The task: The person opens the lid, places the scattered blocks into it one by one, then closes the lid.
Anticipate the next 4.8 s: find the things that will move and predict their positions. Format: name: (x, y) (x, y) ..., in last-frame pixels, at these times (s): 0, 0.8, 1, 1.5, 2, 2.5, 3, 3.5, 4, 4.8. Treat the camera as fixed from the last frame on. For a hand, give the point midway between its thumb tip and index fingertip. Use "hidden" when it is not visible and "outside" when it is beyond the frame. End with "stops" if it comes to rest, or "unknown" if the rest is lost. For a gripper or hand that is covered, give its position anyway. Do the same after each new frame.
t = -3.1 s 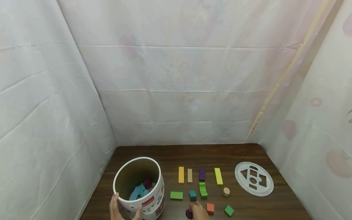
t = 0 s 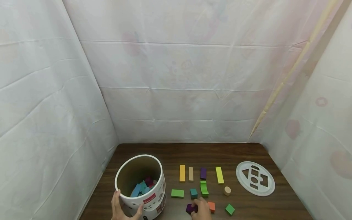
dark purple block: (191, 208) (192, 202) (192, 199) (189, 190) (186, 185) (179, 178) (174, 174) (166, 172) (161, 175) (157, 177)
right hand: (192, 214) (192, 206) (192, 204) (189, 196) (185, 190) (180, 182) (173, 177) (165, 175) (158, 177) (155, 179)

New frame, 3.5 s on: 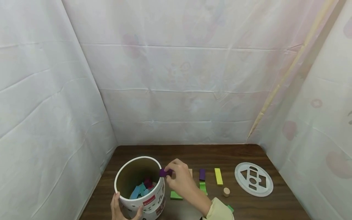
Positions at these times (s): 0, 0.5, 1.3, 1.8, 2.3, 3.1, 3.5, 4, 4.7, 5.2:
dark purple block: (166, 173) (161, 176) (157, 178) (154, 179) (154, 180) hidden hidden hidden hidden hidden
right hand: (165, 177) (158, 179) (155, 181) (153, 181) (152, 181) (154, 184) (158, 184) (166, 185) (177, 188) (180, 192)

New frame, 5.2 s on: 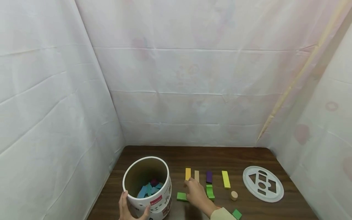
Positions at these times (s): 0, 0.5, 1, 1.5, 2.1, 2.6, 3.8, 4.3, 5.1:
light green rectangular block: (183, 197) (183, 197) (183, 197) (182, 197) (181, 199) (180, 200) (184, 201) (186, 199) (187, 189)
right hand: (186, 194) (186, 197) (187, 199) (185, 200) (183, 204) (184, 206) (188, 205) (189, 201) (189, 191)

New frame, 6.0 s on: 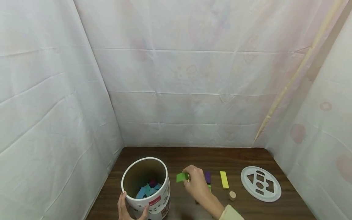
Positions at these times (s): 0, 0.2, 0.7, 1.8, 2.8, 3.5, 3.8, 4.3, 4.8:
light green rectangular block: (182, 177) (180, 175) (175, 172) (163, 177) hidden hidden hidden hidden hidden
right hand: (183, 179) (181, 177) (177, 174) (163, 177) (166, 180) (180, 183) (186, 187) (192, 191) (194, 198)

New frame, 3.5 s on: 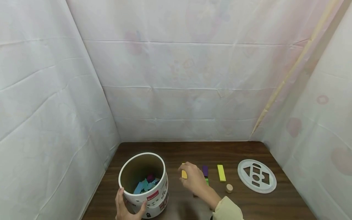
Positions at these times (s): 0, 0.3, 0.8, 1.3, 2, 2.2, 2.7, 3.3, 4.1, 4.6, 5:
right hand: (178, 178) (184, 181) (190, 185) (191, 192) (193, 198) (192, 198) (192, 198) (192, 200) (198, 197) (201, 196) (198, 192)

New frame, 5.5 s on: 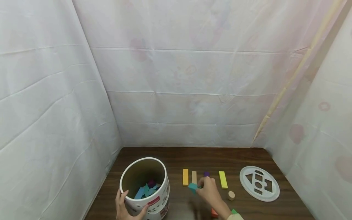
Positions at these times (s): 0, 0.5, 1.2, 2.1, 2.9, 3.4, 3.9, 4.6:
teal block: (193, 187) (189, 179) (179, 174) (163, 174) (160, 178) (162, 175) hidden hidden
right hand: (197, 192) (192, 183) (182, 178) (166, 176) (159, 177) (155, 178) (157, 176) (171, 175)

